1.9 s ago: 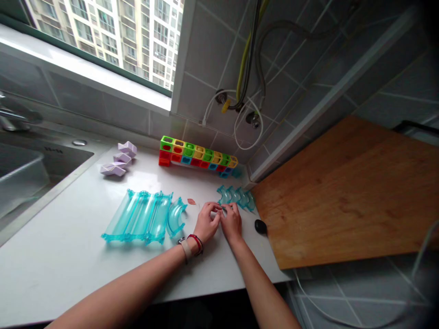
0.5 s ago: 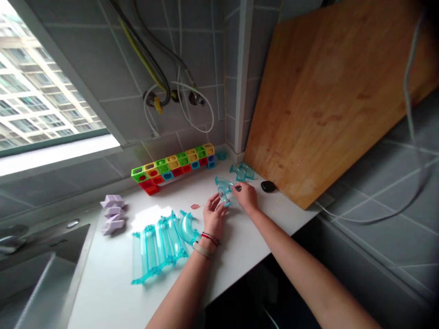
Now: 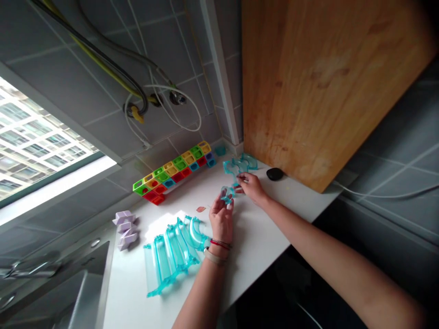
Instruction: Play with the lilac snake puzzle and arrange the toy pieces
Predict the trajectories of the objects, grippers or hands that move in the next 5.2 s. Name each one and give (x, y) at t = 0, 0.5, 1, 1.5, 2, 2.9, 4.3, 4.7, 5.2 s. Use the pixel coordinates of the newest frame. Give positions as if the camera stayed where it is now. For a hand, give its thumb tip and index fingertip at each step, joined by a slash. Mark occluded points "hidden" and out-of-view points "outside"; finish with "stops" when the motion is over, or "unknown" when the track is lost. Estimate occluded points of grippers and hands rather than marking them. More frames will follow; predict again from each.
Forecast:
curved teal track piece: (226, 195) (225, 199) (227, 194) (218, 200) (213, 196) (216, 196) (226, 197) (219, 209) (212, 220)
curved teal track piece: (233, 170) (225, 187) (224, 181) (221, 184) (221, 184) (221, 189) (224, 193) (207, 200) (210, 217)
left hand: (229, 203)/(225, 193) (226, 205)/(225, 197) (231, 199)/(228, 198) (215, 196)/(216, 198) (214, 197)/(212, 192) (214, 197)/(208, 194) (267, 225)/(268, 228) (265, 228)/(267, 225) (265, 221)/(255, 218)
right hand: (235, 178)/(235, 179) (226, 191)/(226, 191) (225, 187)/(225, 189) (225, 191)/(226, 190) (221, 198)/(227, 197) (223, 203)/(224, 201) (227, 188)/(228, 191) (206, 209)/(202, 211) (212, 218)/(210, 216)

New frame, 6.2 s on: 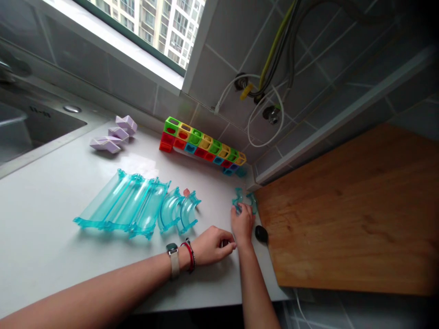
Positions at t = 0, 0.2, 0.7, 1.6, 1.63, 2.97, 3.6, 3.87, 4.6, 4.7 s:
curved teal track piece: (238, 199) (238, 198) (237, 198) (224, 205) (224, 205) (227, 213) (227, 213) (223, 221) (244, 247) (250, 247)
curved teal track piece: (252, 202) (252, 202) (245, 197) (233, 205) (233, 205) (255, 233) (233, 206) (231, 214) (257, 228) (262, 228)
left hand: (234, 248)/(232, 255) (235, 247)/(232, 254) (234, 255)/(232, 259) (213, 321)/(206, 325) (213, 321)/(206, 325) (207, 295)/(208, 295) (204, 295)/(206, 292) (204, 296)/(206, 292) (223, 274)/(236, 260) (231, 261)/(242, 239)
right hand: (236, 208)/(238, 204) (237, 206)/(241, 202) (235, 207)/(235, 205) (236, 214)/(234, 208) (236, 215)/(235, 208) (216, 263)/(211, 250) (233, 208)/(236, 207) (235, 218)/(233, 216) (258, 236)/(247, 233) (260, 238)/(249, 235)

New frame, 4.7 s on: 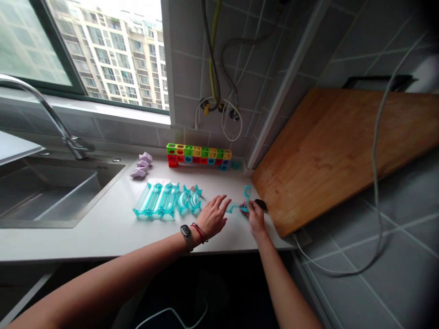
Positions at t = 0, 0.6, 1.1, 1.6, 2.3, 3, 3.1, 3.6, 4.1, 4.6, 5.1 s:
curved teal track piece: (236, 206) (232, 202) (239, 196) (238, 199) (234, 204) (225, 205) (223, 198) (220, 204) (220, 206) (210, 203) (204, 197)
curved teal track piece: (247, 194) (254, 196) (244, 197) (241, 198) (237, 202) (228, 203) (226, 197) (222, 203) (222, 205) (212, 202) (205, 196)
left hand: (227, 219)/(232, 204) (233, 206)/(227, 200) (239, 205)/(232, 194) (241, 207)/(233, 197) (229, 201)/(234, 186) (220, 203)/(226, 198) (221, 199)/(221, 194) (227, 199)/(211, 198) (223, 217)/(226, 202) (213, 212)/(218, 195) (239, 230)/(234, 232)
right hand: (248, 202)/(244, 205) (254, 202)/(249, 203) (243, 206)/(240, 203) (242, 206)/(238, 204) (238, 208)/(236, 205) (245, 203)/(239, 206) stops

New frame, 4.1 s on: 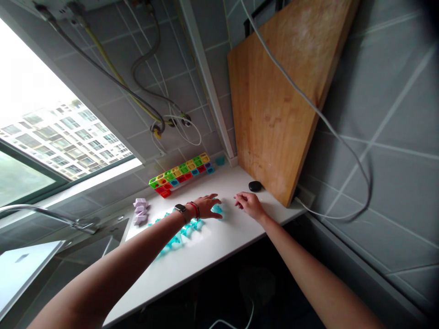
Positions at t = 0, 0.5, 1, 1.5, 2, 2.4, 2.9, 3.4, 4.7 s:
curved teal track piece: (216, 211) (207, 212) (198, 211) stops
curved teal track piece: (218, 209) (209, 211) (198, 209) stops
red and blue cube structure: (182, 179) (182, 179) (182, 179) (182, 179) (181, 181) (188, 180) (189, 185) (186, 193) (189, 194)
green and yellow cube row: (169, 175) (169, 175) (169, 175) (169, 175) (169, 177) (175, 176) (174, 179) (170, 185) (172, 185)
yellow cube block: (204, 159) (204, 159) (204, 159) (204, 159) (204, 159) (204, 160) (211, 170) (212, 185) (234, 206)
purple cube block: (207, 166) (207, 166) (207, 166) (207, 166) (207, 167) (207, 167) (214, 180) hidden (219, 193)
green cube block: (198, 162) (198, 162) (198, 162) (198, 162) (192, 168) (205, 161) (211, 170) (209, 183) (206, 186)
green cube block: (184, 168) (184, 168) (184, 168) (184, 168) (183, 170) (192, 168) (193, 174) (190, 184) (191, 184)
left hand: (223, 220)/(222, 203) (213, 220)/(212, 201) (241, 225)/(239, 228) (235, 218)/(237, 221) (232, 214)/(235, 217) (231, 213)/(234, 216) (230, 212)/(233, 215) (221, 198)/(205, 181) (220, 202)/(206, 180)
right hand: (235, 196)/(234, 200) (236, 196)/(234, 201) (236, 195)/(235, 200) (230, 198)/(232, 202) (189, 177)/(181, 166) (206, 165)/(200, 159) (211, 175)/(211, 170) (208, 192)/(214, 187) (216, 200)/(217, 192)

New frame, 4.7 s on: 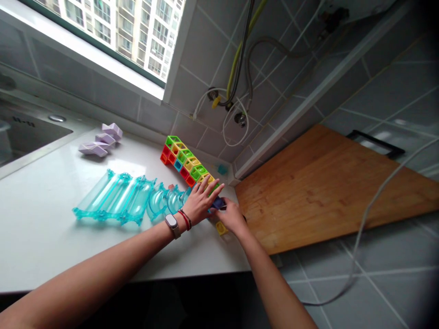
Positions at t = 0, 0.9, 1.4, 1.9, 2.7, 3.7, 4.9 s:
green and yellow cube row: (187, 157) (187, 156) (188, 156) (186, 154) (184, 153) (184, 149) (232, 216)
purple cube block: (219, 204) (230, 198) (227, 200) stops
green cube block: (215, 187) (218, 186) (219, 187) (226, 186) hidden (214, 186) (214, 186)
green cube block: (200, 172) (200, 171) (200, 170) (199, 170) (199, 170) (208, 161) (270, 208)
left hand: (213, 212)/(225, 186) (212, 214)/(223, 188) (213, 209)/(222, 181) (208, 200)/(220, 182) (210, 196)/(216, 184) (212, 200)/(214, 192) (238, 230)/(238, 210)
right hand: (214, 208)/(217, 201) (226, 200)/(231, 197) (216, 195)/(219, 181) (224, 187)/(228, 181) (196, 171)/(202, 167) (205, 157)/(208, 153) (270, 199)/(260, 192)

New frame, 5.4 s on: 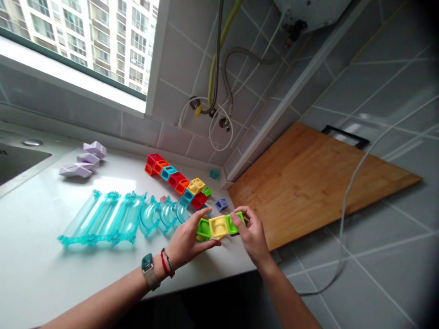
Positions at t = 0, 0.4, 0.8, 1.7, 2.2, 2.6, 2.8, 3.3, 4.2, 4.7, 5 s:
green and yellow cube row: (205, 229) (199, 243) (142, 235) outside (17, 229) (17, 229) (17, 229) (17, 229) (17, 229) outside outside
green cube block: (206, 192) (206, 192) (206, 192) (206, 192) (210, 194) (213, 195) (215, 196) (183, 242) (186, 250) (187, 254) (190, 259)
green cube block: (235, 222) (231, 241) (229, 261) (215, 247) (215, 251) (218, 251) (221, 247) (207, 252) (202, 254) (201, 257) (204, 263)
left hand: (219, 242)/(212, 210) (210, 248)/(212, 233) (152, 227)/(138, 206) (63, 202)/(27, 196) (228, 209)/(228, 203) (235, 197)/(234, 191) (225, 206)/(230, 195) (190, 260)/(200, 241) (108, 268)/(110, 258) (30, 220)/(11, 218) outside
right hand: (234, 213)/(234, 215) (236, 231)/(232, 232) (238, 251)/(230, 253) (221, 240)/(214, 239) (224, 241)/(213, 243) (225, 241)/(215, 246) (226, 242)/(219, 237) (201, 260)/(206, 244) (200, 265)/(203, 239) (205, 262)/(204, 241) (199, 271)/(203, 256)

